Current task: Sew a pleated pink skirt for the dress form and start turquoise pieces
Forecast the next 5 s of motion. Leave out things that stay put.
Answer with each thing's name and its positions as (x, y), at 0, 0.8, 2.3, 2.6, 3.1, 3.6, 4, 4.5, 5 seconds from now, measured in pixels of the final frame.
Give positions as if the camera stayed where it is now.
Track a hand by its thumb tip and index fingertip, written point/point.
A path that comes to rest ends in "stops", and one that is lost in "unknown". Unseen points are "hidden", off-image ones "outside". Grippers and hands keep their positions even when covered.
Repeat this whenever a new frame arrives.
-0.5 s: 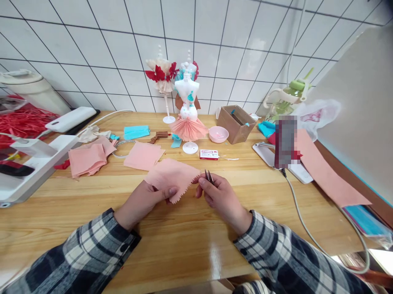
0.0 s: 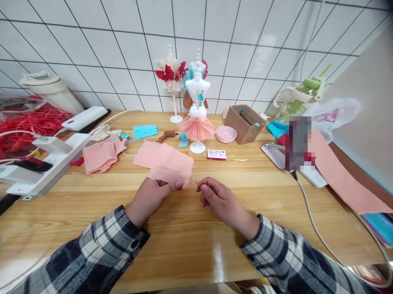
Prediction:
pink fabric piece with zigzag edge: (172, 165) (176, 168) stops
left hand: (184, 182)/(182, 177) (189, 185)/(186, 177) (192, 185)/(185, 184) (193, 185)/(188, 178) (192, 185)/(188, 176) (193, 184)/(189, 179) (193, 185)/(189, 180) (193, 186)/(187, 185) (193, 186)/(185, 186)
right hand: (202, 185)/(198, 192) (197, 189)/(191, 194) (197, 187)/(192, 196) (198, 187)/(192, 195) (199, 186)/(193, 198) stops

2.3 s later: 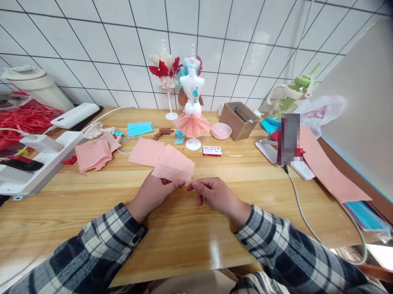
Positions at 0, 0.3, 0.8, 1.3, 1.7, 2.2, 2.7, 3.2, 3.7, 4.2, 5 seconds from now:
small black metal thread snips: (192, 184) (194, 184) (193, 183) (193, 183) (193, 183) (193, 184) (193, 183) (194, 185) (202, 190) (196, 186) (195, 187)
left hand: (187, 181)/(181, 180) (189, 180)/(184, 174) (188, 181)/(184, 173) (189, 180)/(184, 175) (189, 181)/(184, 176) (188, 181)/(182, 181) (188, 181)/(181, 182) (189, 182)/(181, 185) (188, 181)/(184, 172) (188, 185)/(182, 181) (189, 185)/(184, 177)

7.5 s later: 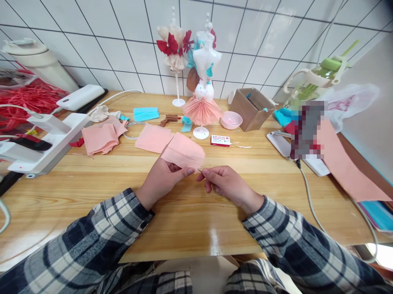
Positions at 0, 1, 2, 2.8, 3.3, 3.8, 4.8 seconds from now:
left hand: (199, 169)/(189, 167) (195, 167)/(189, 159) (197, 171)/(185, 171) (196, 172)/(190, 163) (196, 170)/(193, 157) (197, 171)/(194, 151) (195, 168)/(180, 135)

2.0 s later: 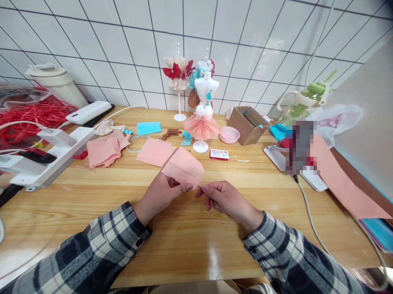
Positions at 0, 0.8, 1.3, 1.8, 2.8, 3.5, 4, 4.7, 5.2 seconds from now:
small black metal thread snips: (202, 189) (203, 189) (202, 189) (202, 189) (202, 190) (210, 193) (209, 192) stops
left hand: (198, 186)/(185, 186) (197, 187)/(190, 178) (197, 185)/(193, 172) (198, 187)/(195, 165) (196, 183)/(181, 150) (196, 180)/(171, 148) (196, 179)/(168, 149) (197, 182)/(171, 147) (196, 182)/(174, 148)

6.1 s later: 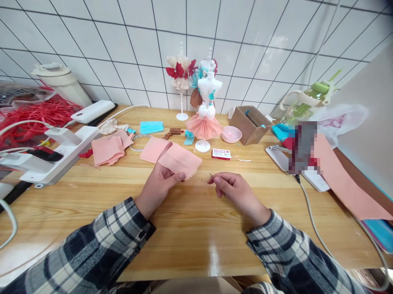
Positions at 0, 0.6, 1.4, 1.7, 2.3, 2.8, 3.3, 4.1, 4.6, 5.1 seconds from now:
pink fabric piece with zigzag edge: (181, 161) (178, 160) (203, 173) (200, 191) stops
small black metal thread snips: (212, 177) (231, 170) (237, 178) stops
small white strip: hidden hidden hidden hidden hidden hidden (202, 174) (201, 160) (198, 166) (199, 171)
left hand: (188, 173)/(177, 146) (166, 169)/(168, 169) (201, 198)/(200, 177) (230, 177)/(230, 162) (230, 170)/(226, 160) (225, 159)/(226, 149) (199, 172)/(202, 184) (198, 170)/(202, 171) (199, 174)/(202, 176) (198, 175)/(199, 178)
right hand: (213, 178)/(208, 185) (228, 173)/(225, 169) (242, 157)/(239, 148) (235, 157)/(231, 155) (234, 154)/(232, 153) (243, 145)/(241, 145) (214, 176)/(208, 175) (202, 174)/(199, 167) (203, 174)/(202, 174) (204, 178)/(200, 177)

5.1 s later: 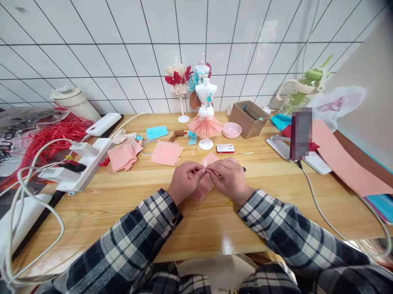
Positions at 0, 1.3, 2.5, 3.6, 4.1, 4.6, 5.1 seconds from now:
left hand: (205, 170)/(206, 173) (208, 178)/(212, 182) (208, 192)/(211, 196) (206, 180)/(205, 175) (203, 174)/(206, 172) (200, 169)/(204, 173) (221, 158)/(223, 149)
right hand: (210, 172)/(207, 172) (216, 165)/(217, 168) (253, 117)/(258, 118) (210, 173)/(207, 175) (208, 172)/(206, 174) (227, 155)/(220, 151) (230, 147)/(228, 146)

